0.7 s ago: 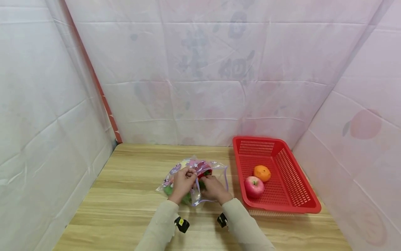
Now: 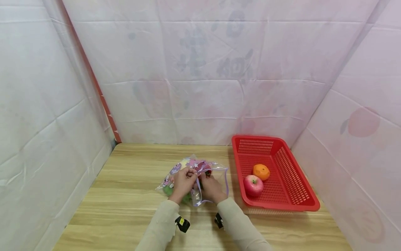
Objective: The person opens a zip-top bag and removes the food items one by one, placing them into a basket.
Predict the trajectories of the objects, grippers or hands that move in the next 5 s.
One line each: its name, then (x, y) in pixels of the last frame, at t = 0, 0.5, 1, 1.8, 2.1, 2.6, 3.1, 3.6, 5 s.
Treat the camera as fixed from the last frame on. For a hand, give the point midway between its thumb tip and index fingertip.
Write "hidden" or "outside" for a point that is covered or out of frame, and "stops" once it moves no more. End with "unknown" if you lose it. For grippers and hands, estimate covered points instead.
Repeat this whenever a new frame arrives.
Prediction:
carrot with green top: hidden hidden (199, 185) (208, 184) (213, 183) (223, 184) (234, 182) (242, 177) (265, 168)
right hand: (203, 184) (202, 190) (203, 192) (223, 193) (229, 192) (240, 189) (253, 185) (262, 181) (282, 176)

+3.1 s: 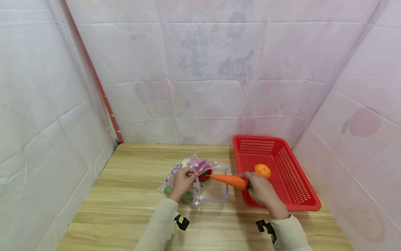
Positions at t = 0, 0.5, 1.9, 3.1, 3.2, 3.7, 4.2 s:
carrot with green top: (235, 181) (243, 177) (266, 167) (276, 166) (277, 166) stops
right hand: (254, 185) (263, 181) (283, 176) (291, 174) (291, 175) (289, 180) (289, 179)

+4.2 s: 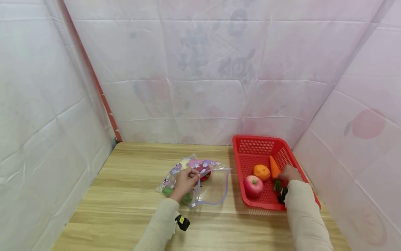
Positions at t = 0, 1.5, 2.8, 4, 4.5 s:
left hand: (205, 178) (201, 180) stops
right hand: (288, 180) (266, 179) (226, 188) (199, 184) (195, 182)

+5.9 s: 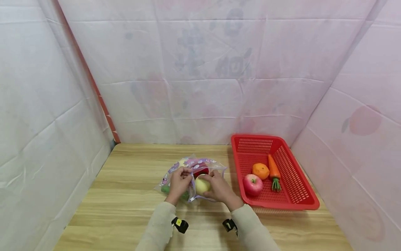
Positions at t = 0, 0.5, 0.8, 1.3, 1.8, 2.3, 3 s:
pale yellow pear: (202, 184) (211, 187) (217, 183) (227, 179) (241, 175) (250, 167) hidden
right hand: (207, 189) (217, 191) (223, 187) (234, 182) (248, 178) (257, 169) unknown

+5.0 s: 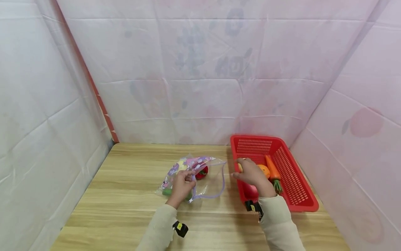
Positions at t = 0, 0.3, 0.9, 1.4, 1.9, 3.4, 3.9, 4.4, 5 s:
pale yellow pear: (182, 165) (182, 165) (182, 165) (182, 165) (182, 165) hidden hidden hidden (198, 183)

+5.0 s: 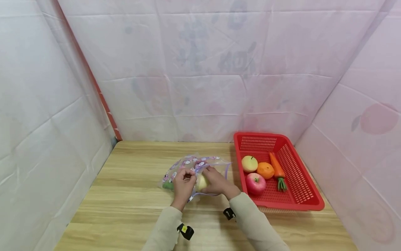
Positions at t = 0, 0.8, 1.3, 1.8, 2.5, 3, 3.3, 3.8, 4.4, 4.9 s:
pale yellow pear: (201, 181) (207, 182) (211, 183) (225, 178) (249, 171) (264, 170) (271, 174) (272, 174) (269, 172) (267, 171)
right hand: (206, 184) (213, 183) (217, 183) (231, 180) (255, 170) (269, 170) (276, 175) (276, 175) (275, 170) (273, 170)

